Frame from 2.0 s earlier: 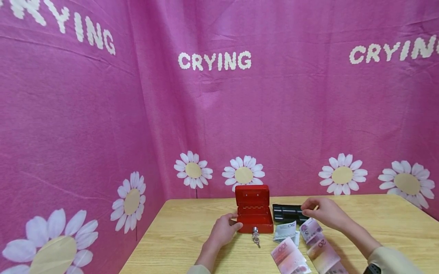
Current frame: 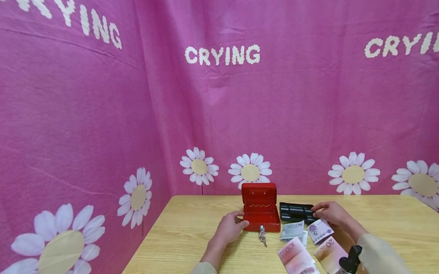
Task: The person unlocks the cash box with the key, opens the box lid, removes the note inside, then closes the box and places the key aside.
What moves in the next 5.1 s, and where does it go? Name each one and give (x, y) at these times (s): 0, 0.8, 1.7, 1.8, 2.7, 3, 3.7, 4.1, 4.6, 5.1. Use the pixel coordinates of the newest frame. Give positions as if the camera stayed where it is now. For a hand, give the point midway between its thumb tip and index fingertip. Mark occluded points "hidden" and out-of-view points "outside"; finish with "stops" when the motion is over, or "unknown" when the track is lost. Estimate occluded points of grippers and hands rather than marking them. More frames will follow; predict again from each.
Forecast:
black plastic coin tray: (298, 212) (298, 208) (298, 205) (298, 206) (285, 209) (280, 209) (266, 212) (262, 212) stops
right hand: (312, 209) (313, 205) (314, 201) (314, 202) (300, 205) (295, 205) (281, 208) (278, 207) stops

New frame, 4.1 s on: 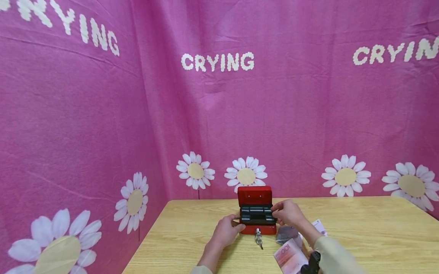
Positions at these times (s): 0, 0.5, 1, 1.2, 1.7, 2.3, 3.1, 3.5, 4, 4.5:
left hand: (245, 217) (245, 219) (245, 218) (245, 215) (242, 204) (243, 192) (243, 194) (244, 196) (244, 201) (246, 209)
right hand: (274, 210) (273, 212) (273, 213) (273, 211) (274, 202) (272, 195) (271, 196) (272, 199) (273, 203) (273, 210)

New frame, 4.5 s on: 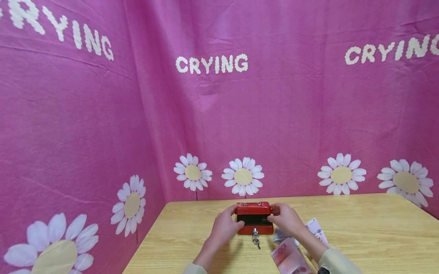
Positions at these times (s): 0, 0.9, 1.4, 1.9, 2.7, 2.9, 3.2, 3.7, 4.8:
left hand: (243, 209) (242, 220) (242, 221) (242, 220) (243, 219) stops
right hand: (270, 210) (270, 217) (270, 218) (268, 213) (264, 216) (262, 217) (261, 222) (258, 229) (259, 232)

